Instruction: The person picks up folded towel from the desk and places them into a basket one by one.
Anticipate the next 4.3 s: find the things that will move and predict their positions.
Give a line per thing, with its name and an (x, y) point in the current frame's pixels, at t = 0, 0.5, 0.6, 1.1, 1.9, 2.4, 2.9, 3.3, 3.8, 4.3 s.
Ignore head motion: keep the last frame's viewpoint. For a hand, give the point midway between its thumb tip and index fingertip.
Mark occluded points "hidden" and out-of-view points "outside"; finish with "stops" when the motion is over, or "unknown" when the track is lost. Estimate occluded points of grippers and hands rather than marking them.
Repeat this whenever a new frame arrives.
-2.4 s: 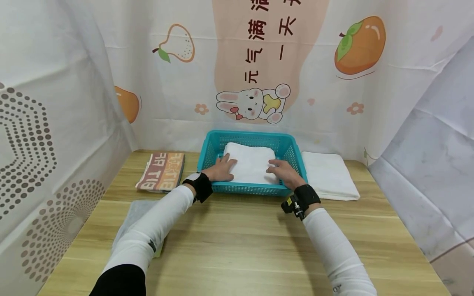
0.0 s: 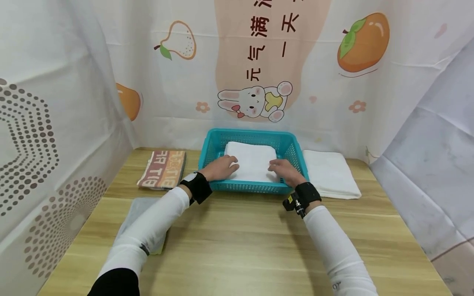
left hand: (242, 165) (252, 181) (252, 186) (248, 199) (244, 207) (242, 210) stops
right hand: (274, 166) (274, 163) (274, 163) (275, 160) (269, 163) (275, 176) (298, 171) (316, 164) (328, 174) (327, 181)

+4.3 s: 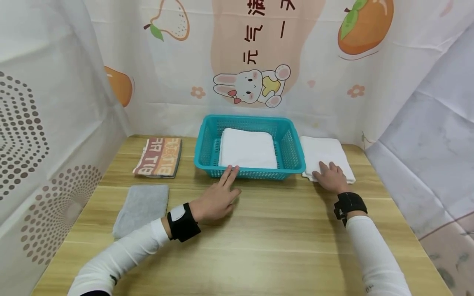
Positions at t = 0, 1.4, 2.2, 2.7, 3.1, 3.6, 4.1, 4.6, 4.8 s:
white folded towel: (326, 159) (325, 167) (325, 176) (324, 183) (324, 186) (323, 189) (321, 193) (321, 197) (321, 199)
right hand: (324, 168) (322, 179) (321, 189) (321, 196) (320, 199) (320, 203) (319, 207) (319, 212) (319, 214)

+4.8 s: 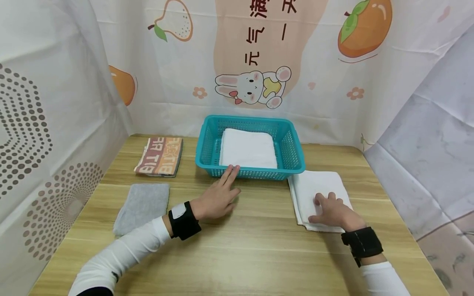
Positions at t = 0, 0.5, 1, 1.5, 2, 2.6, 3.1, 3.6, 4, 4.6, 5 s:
white folded towel: (320, 200) (319, 206) (319, 208) (319, 209) (314, 216) (306, 215) (298, 215) (293, 214) (285, 213) (278, 212) (273, 212)
left hand: (240, 199) (240, 199) (241, 198) (241, 204) (242, 217) (246, 220) stops
right hand: (318, 214) (318, 221) (322, 215) (325, 209) (321, 214) (315, 214) (308, 213) (305, 212) (301, 211) (297, 211) (293, 212)

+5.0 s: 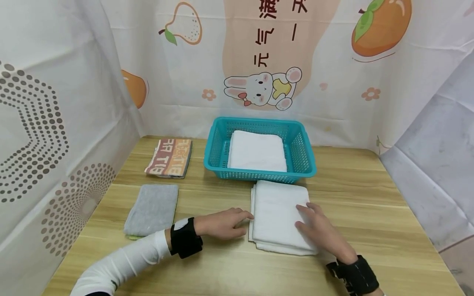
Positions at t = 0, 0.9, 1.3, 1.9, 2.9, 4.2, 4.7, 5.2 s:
white folded towel: (281, 216) (271, 215) (268, 214) (265, 215) (256, 223) (260, 195) (263, 154) (261, 139)
left hand: (254, 226) (250, 222) (247, 213) (246, 213) (248, 221) (249, 196) (252, 157) (253, 139)
right hand: (303, 216) (294, 218) (292, 219) (290, 219) (276, 227) (283, 197) (286, 158) (284, 140)

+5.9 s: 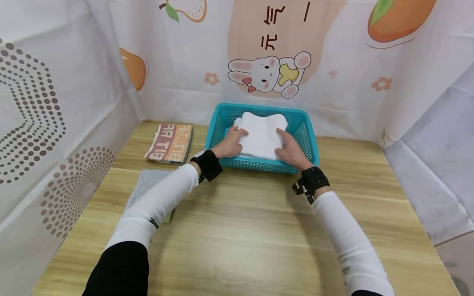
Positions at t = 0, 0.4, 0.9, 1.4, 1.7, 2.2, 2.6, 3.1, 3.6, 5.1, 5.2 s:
gray folded towel with green edge: (146, 183) (146, 183) (146, 183) (146, 183) (146, 183) (146, 183) (146, 183) (146, 183) (146, 183) (159, 197) (159, 198)
left hand: (249, 139) (247, 143) (246, 145) (247, 144) (247, 142) (252, 154) (252, 164) (225, 167) (204, 172) (164, 195) (165, 195)
right hand: (282, 138) (283, 141) (283, 150) (282, 151) (278, 148) (269, 156) (274, 165) (285, 169) (295, 172) stops

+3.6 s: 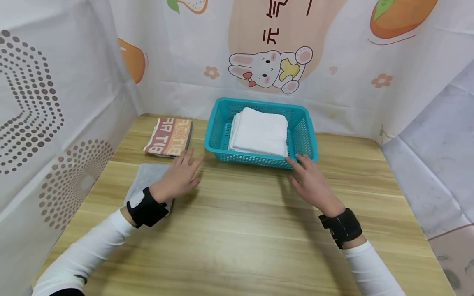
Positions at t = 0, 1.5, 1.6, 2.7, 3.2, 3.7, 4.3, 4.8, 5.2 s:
gray folded towel with green edge: (149, 181) (159, 191) (159, 192) (167, 196) (172, 197) (175, 198) (189, 201) (194, 203) (194, 205)
left hand: (204, 167) (163, 190) (165, 190) (172, 194) (178, 195) (181, 196) (195, 197) (200, 199) (200, 201)

